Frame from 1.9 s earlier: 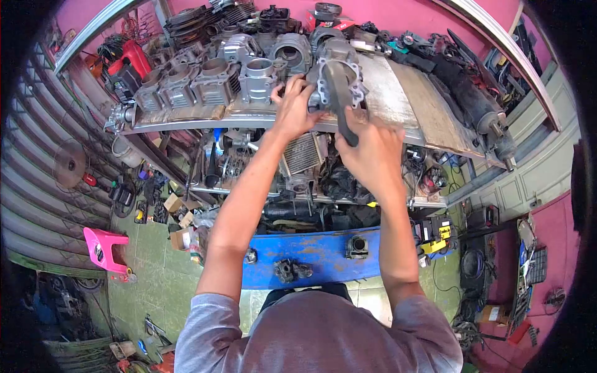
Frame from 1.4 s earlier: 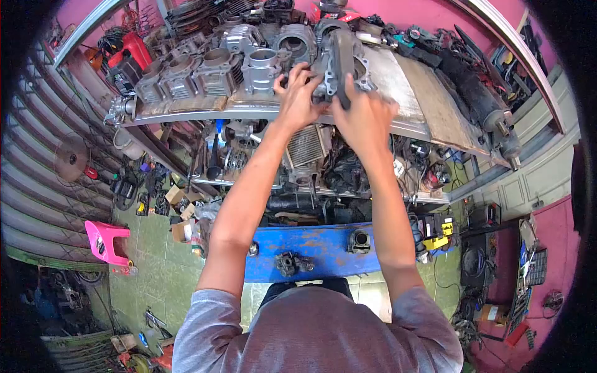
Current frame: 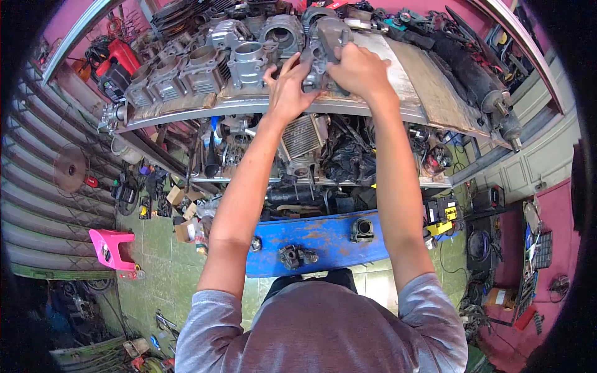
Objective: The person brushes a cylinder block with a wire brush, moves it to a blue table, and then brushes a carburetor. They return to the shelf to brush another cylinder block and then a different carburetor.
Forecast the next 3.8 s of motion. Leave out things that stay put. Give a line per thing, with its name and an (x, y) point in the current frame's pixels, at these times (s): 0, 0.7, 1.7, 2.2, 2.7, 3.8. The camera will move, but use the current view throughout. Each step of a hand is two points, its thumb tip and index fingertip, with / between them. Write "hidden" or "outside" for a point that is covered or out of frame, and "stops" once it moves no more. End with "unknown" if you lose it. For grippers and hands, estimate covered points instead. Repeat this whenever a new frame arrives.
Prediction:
dark-handled wire brush: (335, 48) (333, 46) (350, 74) (347, 49) (353, 70) (377, 87)
right hand: (329, 68)/(343, 62) (333, 70)/(341, 65) (345, 80)/(359, 75) (339, 62)/(351, 60) (349, 82)/(362, 71) (371, 89)/(379, 82)

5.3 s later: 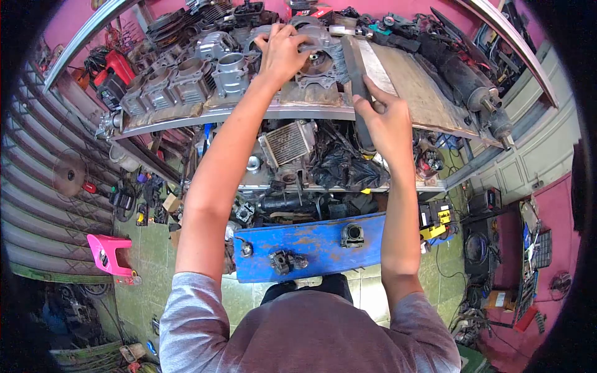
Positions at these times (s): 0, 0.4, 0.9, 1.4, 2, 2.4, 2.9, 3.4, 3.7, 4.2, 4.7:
dark-handled wire brush: (359, 90) (346, 52) (333, 77) (297, 57) (295, 62) (303, 61) (293, 89) (301, 58) (299, 61) (312, 56) (322, 85)
left hand: (312, 53)/(306, 42) (310, 64)/(291, 37) (309, 79)/(289, 44) (304, 84)/(292, 48) (303, 84)/(293, 50) (301, 83)/(293, 49) (302, 84)/(292, 50) (297, 79)/(291, 45) (301, 82)/(290, 48) (307, 85)/(291, 47) (310, 81)/(298, 42)
right hand: (357, 99)/(367, 80) (340, 85)/(359, 54) (333, 98)/(338, 70) (284, 96)/(300, 68) (278, 106)/(296, 78) (285, 103)/(306, 75) (280, 125)/(294, 96) (287, 100)/(303, 72) (284, 102)/(299, 71) (304, 91)/(322, 66) (320, 128)/(330, 95)

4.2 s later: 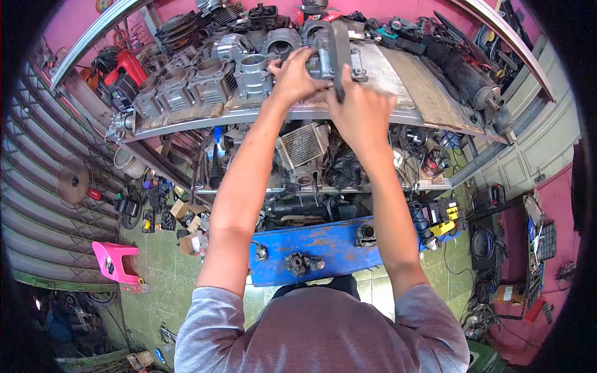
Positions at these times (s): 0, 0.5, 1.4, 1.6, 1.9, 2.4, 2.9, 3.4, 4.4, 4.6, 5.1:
dark-handled wire brush: (341, 59) (352, 87) (350, 78) (350, 77) (355, 60) (355, 88) (361, 78) (367, 70) (383, 101) (384, 105) (380, 117)
grey aluminium cylinder block: (336, 63) (338, 62) (339, 65) (340, 63) (340, 65) (340, 63) (340, 65) (342, 68) (344, 70) (345, 76) (342, 86)
left hand: (330, 87)/(313, 50) (334, 83)/(321, 45) (331, 86)/(323, 48) (332, 86)/(322, 46) (332, 85)/(322, 48) (332, 84)/(322, 45) (336, 85)/(326, 49) (337, 89)/(326, 52) (333, 87)/(327, 53) (332, 93)/(329, 58) (324, 101)/(334, 72)
right hand: (335, 92)/(349, 69) (351, 127)/(359, 96) (347, 117)/(355, 86) (344, 116)/(355, 87) (350, 96)/(361, 73) (347, 123)/(360, 95) (340, 105)/(363, 84) (358, 74)/(375, 73) (382, 106)/(388, 94) (383, 117)/(390, 104) (378, 122)/(381, 112)

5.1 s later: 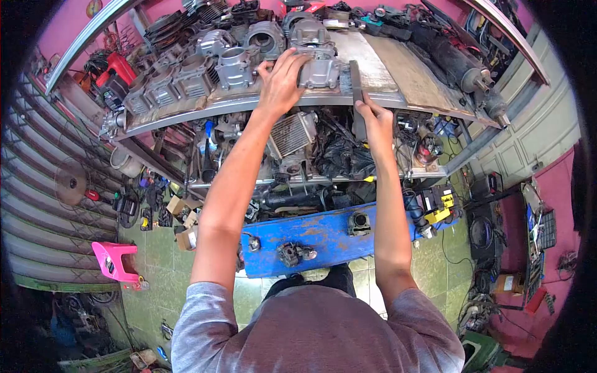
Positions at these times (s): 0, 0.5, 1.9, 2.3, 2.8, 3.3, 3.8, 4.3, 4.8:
dark-handled wire brush: (358, 99) (349, 100) (259, 59) (257, 63) (263, 69) (268, 52) (276, 55) (288, 58) (297, 46)
grey aluminium cylinder block: (318, 71) (315, 72) (297, 70) (295, 70) (300, 72) (299, 73) (301, 71) (308, 72) (307, 73)
left hand: (302, 88)/(309, 58) (300, 97)/(302, 65) (306, 93)/(283, 58) stops
right hand: (355, 103)/(360, 94) (346, 105)/(355, 95) (297, 75)/(310, 67) (293, 79)/(311, 68) (298, 77)/(314, 68) (294, 66)/(306, 57) (306, 69)/(314, 61) (311, 76)/(323, 65) (315, 59)/(330, 54)

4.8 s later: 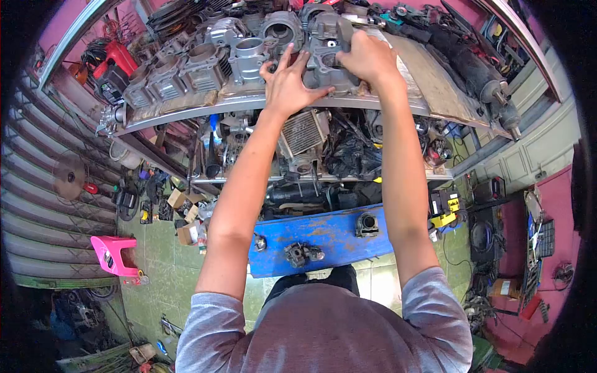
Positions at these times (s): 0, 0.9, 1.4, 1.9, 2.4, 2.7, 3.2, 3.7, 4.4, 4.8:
dark-handled wire brush: (349, 48) (377, 80) (337, 69) (386, 63) (399, 63) (415, 73) stops
grey aluminium cylinder block: (331, 72) (336, 71) (326, 72) (337, 71) (338, 69) (340, 70) (343, 71) (332, 70) (350, 65) (341, 64)
left hand: (332, 93)/(306, 55) (331, 92)/(307, 52) (330, 96)/(306, 57) (330, 92)/(306, 53) (327, 90)/(308, 63) (326, 85)/(329, 66) (330, 88)/(336, 70) (308, 68)/(313, 54) (348, 69)/(346, 63) (312, 75)/(318, 55)
right hand: (345, 59)/(360, 54) (368, 83)/(380, 77) (333, 82)/(343, 63) (384, 67)/(391, 57) (393, 71)/(400, 56) (375, 73)/(375, 50) (363, 78)/(354, 66) (343, 81)/(347, 64) (370, 61)/(365, 53) (337, 79)/(349, 73)

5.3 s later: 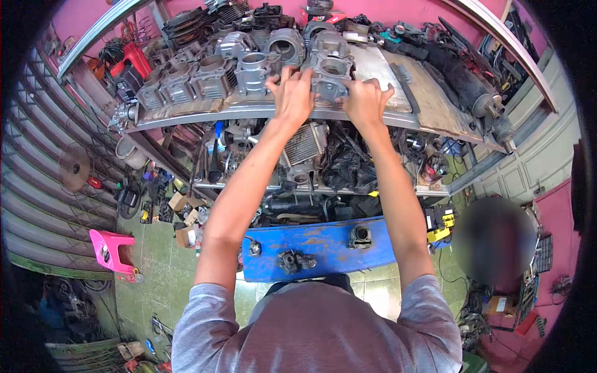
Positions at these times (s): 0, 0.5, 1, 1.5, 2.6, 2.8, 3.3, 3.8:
grey aluminium cylinder block: (331, 78) (308, 74) stops
left hand: (315, 95)/(312, 73) (295, 88)/(292, 67) (299, 87)/(294, 69) (303, 86)/(298, 67) (299, 83)/(294, 58) (300, 90)/(295, 66) stops
right hand: (340, 101)/(345, 84) (320, 91)/(320, 74) (325, 88)/(323, 72) (326, 86)/(323, 70) (327, 83)/(328, 67) (326, 83)/(327, 68) (322, 85)/(322, 70) (322, 87)/(321, 70)

